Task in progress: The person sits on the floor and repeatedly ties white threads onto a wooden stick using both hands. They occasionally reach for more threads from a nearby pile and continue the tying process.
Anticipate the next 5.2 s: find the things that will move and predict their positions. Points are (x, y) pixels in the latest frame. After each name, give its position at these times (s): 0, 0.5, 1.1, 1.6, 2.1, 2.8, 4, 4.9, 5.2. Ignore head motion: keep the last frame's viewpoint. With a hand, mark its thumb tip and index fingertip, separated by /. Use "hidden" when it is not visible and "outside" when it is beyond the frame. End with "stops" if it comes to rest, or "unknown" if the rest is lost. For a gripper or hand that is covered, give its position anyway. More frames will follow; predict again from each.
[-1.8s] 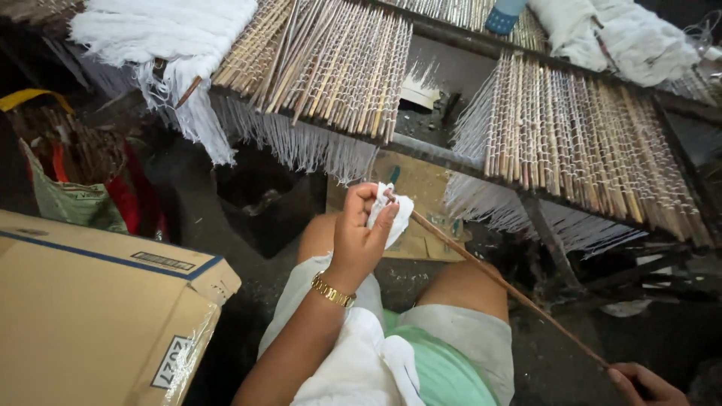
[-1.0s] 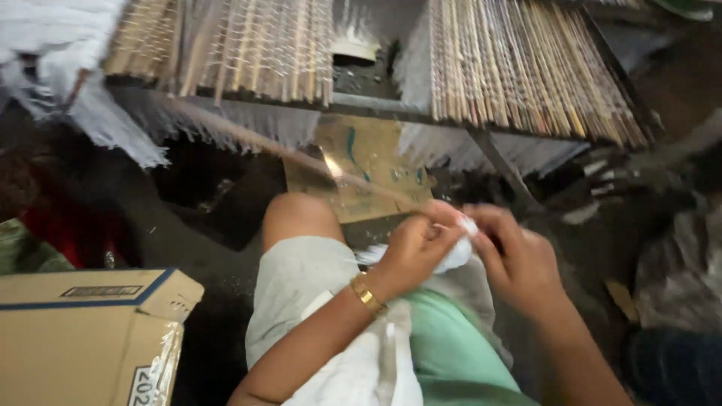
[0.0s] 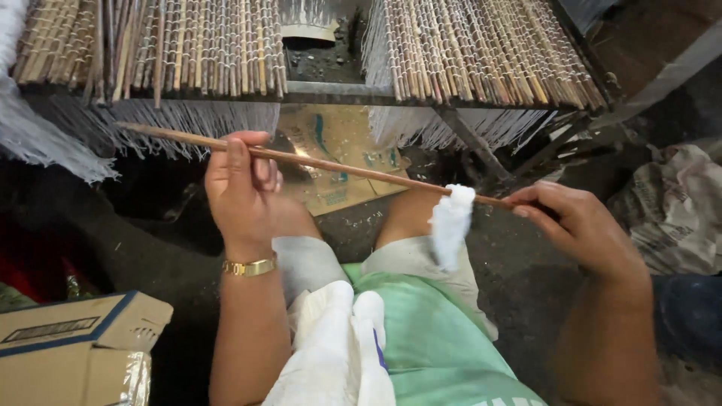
long wooden stick: (336, 167) (347, 156) (332, 160) (319, 146) (314, 144) (310, 143) (316, 147) (331, 147) (353, 157)
bundle of white threads: (451, 226) (384, 212) (390, 199) (396, 203) (395, 205) (393, 209) (388, 212) (393, 210) (408, 208)
left hand: (257, 141)/(278, 144) (251, 156)/(274, 149) (388, 181)/(384, 178) (387, 186)/(388, 183) (388, 186)/(389, 180) (385, 188)/(385, 185) (382, 188)/(385, 180) (351, 170)/(355, 170) (320, 160)/(330, 162)
right hand: (513, 209)/(506, 200) (434, 164)/(422, 151) (411, 169)/(412, 165) (398, 178)/(401, 166) (406, 164)/(421, 187) (394, 174)/(399, 172) (401, 168)/(406, 176) (398, 178)/(407, 163) (409, 176)/(416, 169)

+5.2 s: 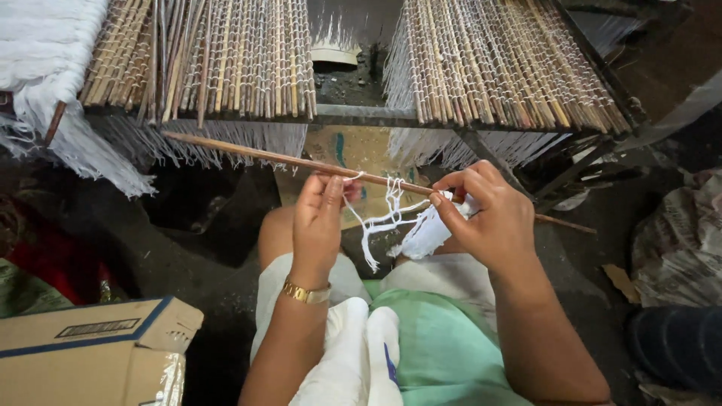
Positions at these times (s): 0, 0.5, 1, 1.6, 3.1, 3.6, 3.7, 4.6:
long wooden stick: (379, 180) (362, 176) (399, 183) (396, 102) (324, 167) (333, 163) (343, 156) (327, 151)
bundle of white threads: (431, 230) (419, 237) (412, 229) (462, 194) (426, 228) (421, 232) (415, 232) (421, 233)
left hand: (347, 182)/(356, 184) (343, 180)/(360, 195) (253, 178)/(266, 167) (262, 183)/(286, 202) (435, 212)/(436, 204) (410, 199)/(415, 200) (380, 184)/(391, 190) (368, 181)/(379, 179)
right hand: (432, 199)/(439, 193) (425, 198)/(431, 194) (437, 199)/(440, 194) (501, 132)/(511, 130) (439, 207)/(464, 214) (438, 200)/(445, 195) (440, 198)/(448, 192) (434, 197)/(442, 193)

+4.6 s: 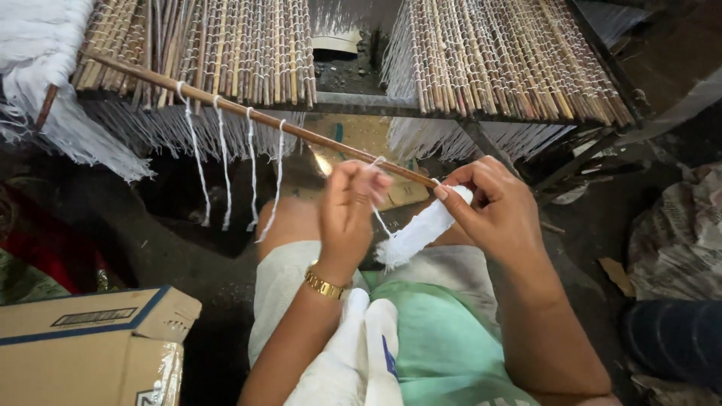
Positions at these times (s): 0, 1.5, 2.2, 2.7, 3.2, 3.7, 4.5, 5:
long wooden stick: (329, 143) (318, 141) (339, 141) (343, 140) (353, 155) (353, 148) (376, 157) (417, 69)
bundle of white threads: (424, 228) (419, 225) (433, 218) (434, 219) (436, 222) (436, 224) (433, 210) (476, 179)
left hand: (371, 175)/(382, 173) (430, 201)/(425, 195) (383, 179)/(382, 166) (351, 160)/(377, 160) (382, 190)/(371, 186) (371, 173)/(379, 194) (314, 163)/(330, 163) (298, 183)/(310, 194)
right hand: (438, 192)/(447, 188) (434, 188)/(438, 176) (449, 180)/(456, 173) (453, 178)/(456, 172) (447, 188)/(453, 179) (447, 186)/(454, 183) (437, 183)/(459, 186) (503, 113)/(519, 104)

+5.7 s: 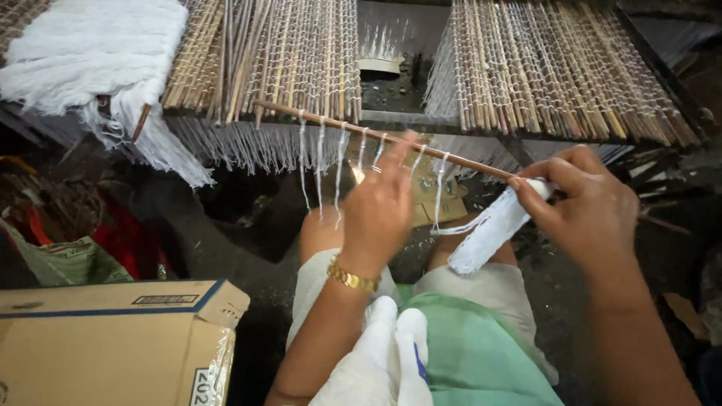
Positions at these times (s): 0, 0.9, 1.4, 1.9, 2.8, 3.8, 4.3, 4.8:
long wooden stick: (463, 162) (381, 171) (326, 148) (302, 139) (305, 123) (297, 121) (295, 114) (292, 124)
bundle of white threads: (494, 227) (451, 230) (456, 239) stops
left hand: (402, 175)/(405, 133) (436, 184)/(445, 174) (463, 214)/(461, 208) (461, 211)/(460, 209) (444, 198)/(447, 201) (469, 221)/(453, 201) (466, 218)/(459, 207) (453, 213)/(449, 207)
right hand: (516, 181)/(525, 176) (468, 212)/(465, 196) (477, 208)/(479, 191) (471, 210)/(482, 202) (484, 202)/(484, 202) (473, 203)/(482, 207) stops

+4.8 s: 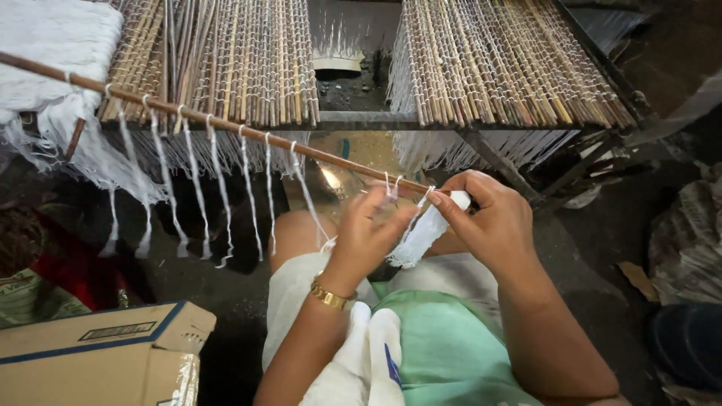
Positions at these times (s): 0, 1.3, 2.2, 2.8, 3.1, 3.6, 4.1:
long wooden stick: (239, 130) (228, 115) (279, 64) (235, 146) (210, 148) (216, 125) (210, 137)
bundle of white threads: (424, 231) (414, 242) (435, 188) (407, 229) (414, 228) (417, 230) (411, 236)
left hand: (414, 208)/(410, 202) (358, 181)/(375, 200) (341, 209)/(343, 210) (365, 179)/(388, 165) (413, 203)/(411, 202) (415, 207)/(417, 202) (363, 194)/(375, 191)
right hand: (435, 195)/(446, 201) (434, 199)/(414, 185) (465, 124)/(468, 117) (442, 178)/(424, 176) (432, 194)/(427, 184) (441, 185)/(427, 179) (424, 195)/(431, 185)

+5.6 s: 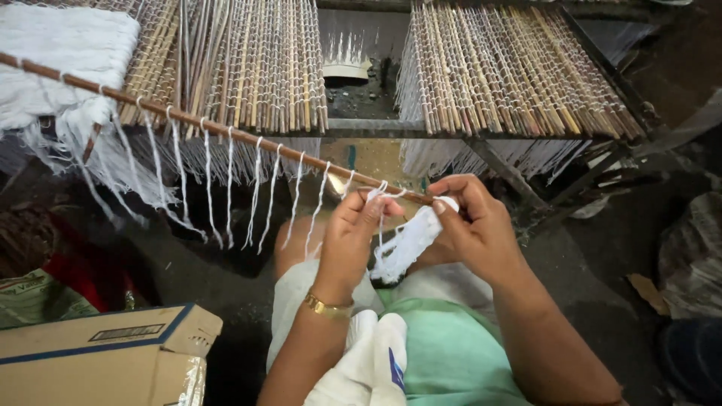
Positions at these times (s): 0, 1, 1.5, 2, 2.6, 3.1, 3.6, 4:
long wooden stick: (226, 131) (219, 179) (205, 187) (223, 184) (216, 144) (213, 134) (353, 27) outside
bundle of white threads: (410, 241) (458, 229) (621, 289) (463, 291) stops
left hand: (385, 199)/(396, 201) (336, 190)/(355, 187) (323, 195)/(343, 192) (348, 201)/(365, 198) (402, 212)/(406, 209) (374, 195)/(389, 208) (359, 201)/(370, 221) (383, 225)/(389, 232)
right hand: (437, 203)/(431, 189) (533, 206)/(524, 191) (513, 250)/(500, 236) (459, 224)/(448, 218) (425, 208)/(408, 187) (431, 207)/(420, 192) (493, 105)/(491, 94) outside

